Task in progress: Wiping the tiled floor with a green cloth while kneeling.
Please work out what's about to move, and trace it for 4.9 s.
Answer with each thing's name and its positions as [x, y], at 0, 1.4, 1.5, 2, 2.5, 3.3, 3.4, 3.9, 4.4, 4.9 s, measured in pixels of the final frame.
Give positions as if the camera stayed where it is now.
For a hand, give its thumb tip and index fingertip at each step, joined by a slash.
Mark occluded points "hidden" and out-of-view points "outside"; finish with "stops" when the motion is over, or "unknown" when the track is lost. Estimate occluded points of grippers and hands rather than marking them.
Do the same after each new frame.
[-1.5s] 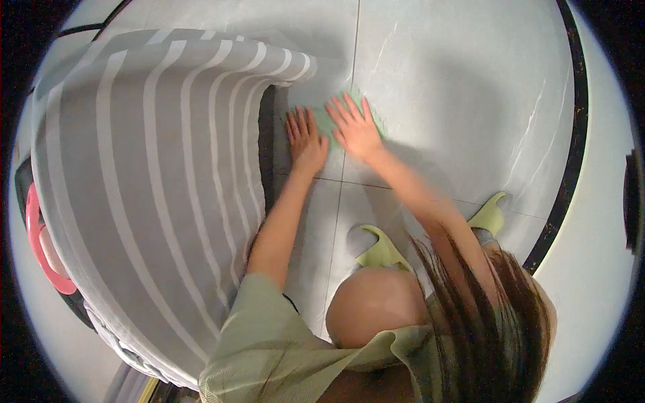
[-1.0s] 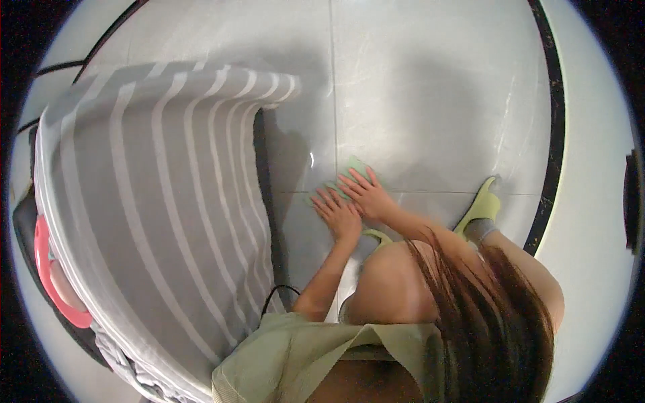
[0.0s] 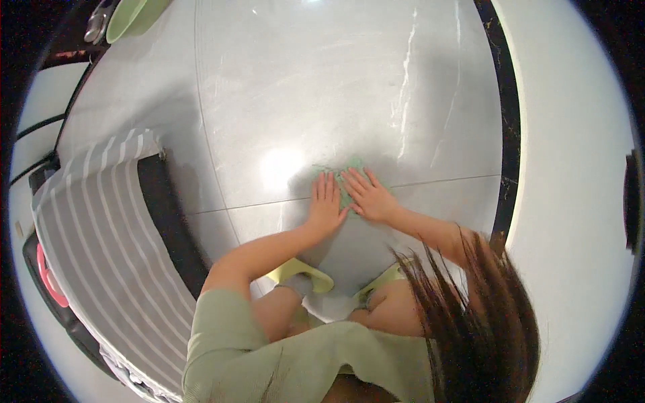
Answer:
green cleaning cloth: [346, 182] [341, 185] [347, 197] [386, 94] [416, 202] [435, 147] [436, 148] [444, 105] [467, 163] [449, 145]
left hand: [346, 209]/[337, 181] [329, 193]/[320, 169] [338, 209]/[331, 185] [376, 119]/[367, 92] [408, 225]/[407, 202] [427, 154]/[427, 124] [429, 159]/[431, 128] [436, 123]/[435, 93] [457, 178]/[463, 151] [437, 156]/[446, 130]
right hand: [351, 205]/[343, 180] [341, 188]/[332, 168] [351, 204]/[344, 184] [378, 97]/[380, 75] [417, 210]/[416, 187] [437, 163]/[444, 141] [438, 167]/[447, 145] [444, 103]/[448, 82] [464, 167]/[475, 145] [448, 154]/[462, 134]

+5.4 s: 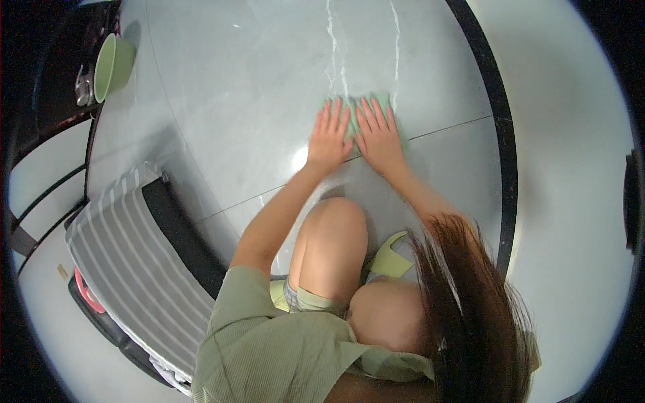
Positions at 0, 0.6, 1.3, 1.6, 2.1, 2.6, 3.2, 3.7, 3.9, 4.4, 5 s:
green cleaning cloth: [357, 124] [307, 152] [310, 137] [276, 182] [228, 188] [244, 206] [253, 200] [270, 197] [267, 200] [253, 204] [253, 194]
left hand: [351, 140]/[347, 110] [304, 175]/[287, 153] [320, 158]/[297, 137] [279, 195]/[257, 177] [231, 198]/[212, 193] [257, 215]/[237, 214] [269, 215]/[251, 200] [272, 207]/[257, 187] [267, 213]/[255, 192] [255, 221]/[243, 196] [254, 204]/[239, 182]
right hand: [357, 136]/[358, 110] [308, 165]/[302, 135] [308, 143]/[298, 118] [281, 189]/[270, 167] [229, 196]/[216, 182] [252, 213]/[235, 212] [261, 210]/[244, 199] [279, 202]/[271, 184] [276, 206]/[270, 185] [260, 212]/[249, 187] [256, 202]/[249, 179]

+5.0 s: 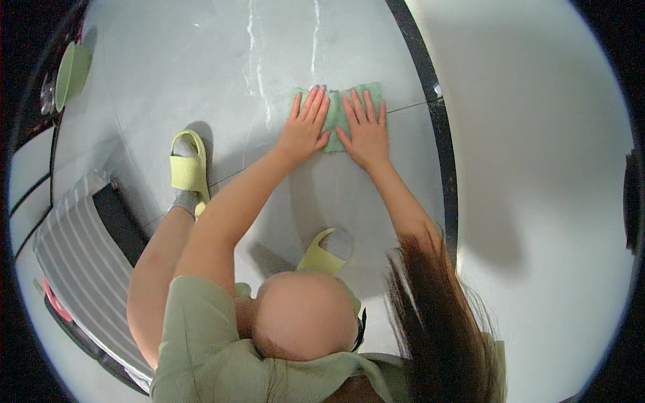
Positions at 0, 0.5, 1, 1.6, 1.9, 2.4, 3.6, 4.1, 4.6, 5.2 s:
green cleaning cloth: [338, 118] [352, 112] [356, 116] [344, 82] [347, 93] [357, 82] [314, 101] [374, 180] [319, 138] [305, 198]
left hand: [328, 133]/[323, 97] [336, 117]/[361, 97] [324, 129]/[350, 107] [323, 82]/[346, 71] [332, 83]/[356, 83] [339, 71]/[360, 74] [310, 91]/[328, 99] [374, 169]/[388, 180] [314, 129]/[330, 140] [302, 186]/[314, 201]
right hand: [338, 129]/[346, 96] [348, 119]/[374, 99] [340, 123]/[374, 117] [326, 83]/[353, 83] [330, 99]/[350, 103] [338, 84]/[363, 85] [293, 92]/[319, 101] [368, 171]/[383, 185] [301, 125]/[318, 141] [301, 190]/[311, 206]

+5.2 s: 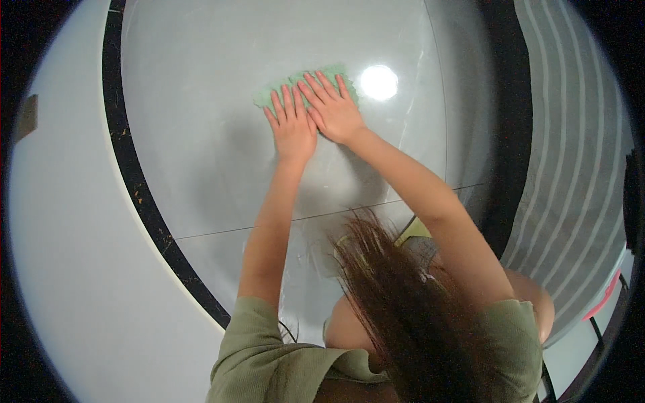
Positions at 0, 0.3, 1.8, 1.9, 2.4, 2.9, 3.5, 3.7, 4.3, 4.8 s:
green cleaning cloth: [307, 97] [333, 174] [408, 91] [407, 120] [451, 168] [443, 86] [355, 61] [349, 52] [348, 57] [349, 65]
left hand: [308, 115]/[294, 89] [329, 193]/[320, 168] [403, 103]/[407, 77] [399, 137]/[407, 112] [445, 186]/[457, 162] [437, 106]/[442, 79] [356, 82]/[344, 51] [352, 73]/[342, 40] [350, 83]/[341, 48] [351, 94]/[339, 61]
right hand: [309, 112]/[301, 85] [334, 191]/[326, 165] [405, 104]/[414, 80] [400, 136]/[414, 113] [451, 169]/[465, 157] [438, 94]/[448, 71] [352, 72]/[353, 43] [348, 60]/[351, 31] [343, 74]/[347, 43] [341, 79]/[345, 49]

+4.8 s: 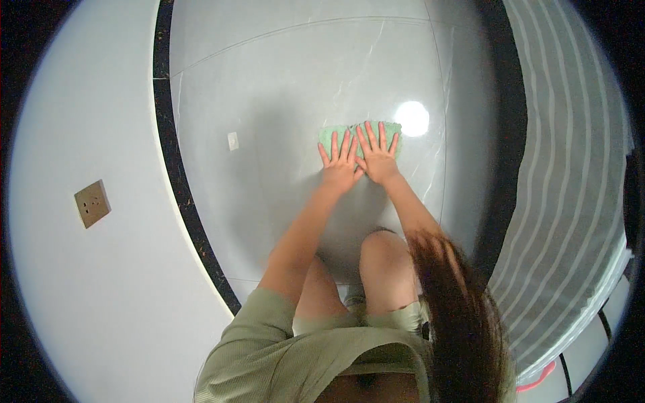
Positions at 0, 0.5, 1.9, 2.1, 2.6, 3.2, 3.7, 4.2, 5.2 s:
green cleaning cloth: [360, 144] [342, 185] [247, 207] [220, 154] [246, 203] [241, 152] [267, 123] [316, 167] [335, 108]
left hand: [362, 170]/[352, 139] [338, 197]/[330, 173] [246, 221]/[234, 207] [216, 168]/[204, 150] [242, 205]/[226, 189] [240, 163]/[230, 148] [266, 129]/[256, 110] [314, 174]/[308, 153] [329, 114]/[324, 93]
right hand: [353, 158]/[357, 129] [340, 191]/[342, 169] [248, 218]/[237, 199] [220, 163]/[211, 142] [243, 214]/[237, 193] [243, 166]/[233, 146] [268, 126]/[265, 106] [319, 175]/[317, 153] [334, 112]/[333, 87]

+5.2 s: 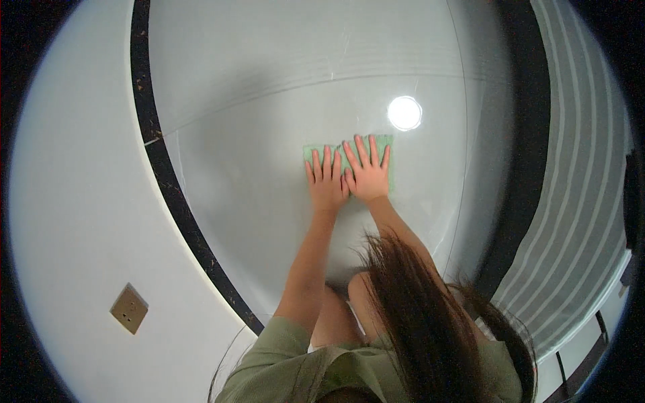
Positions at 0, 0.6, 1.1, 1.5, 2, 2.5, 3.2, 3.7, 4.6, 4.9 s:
green cleaning cloth: [349, 166] [350, 165] [344, 158] [354, 169] [400, 157] [411, 201] [431, 172] [462, 209] [393, 158] [366, 132]
left hand: [343, 173]/[336, 151] [345, 174]/[337, 155] [340, 168]/[330, 147] [353, 178]/[349, 154] [392, 158]/[397, 133] [407, 202]/[412, 179] [433, 174]/[437, 148] [459, 213]/[464, 192] [385, 165]/[386, 142] [359, 141]/[354, 116]

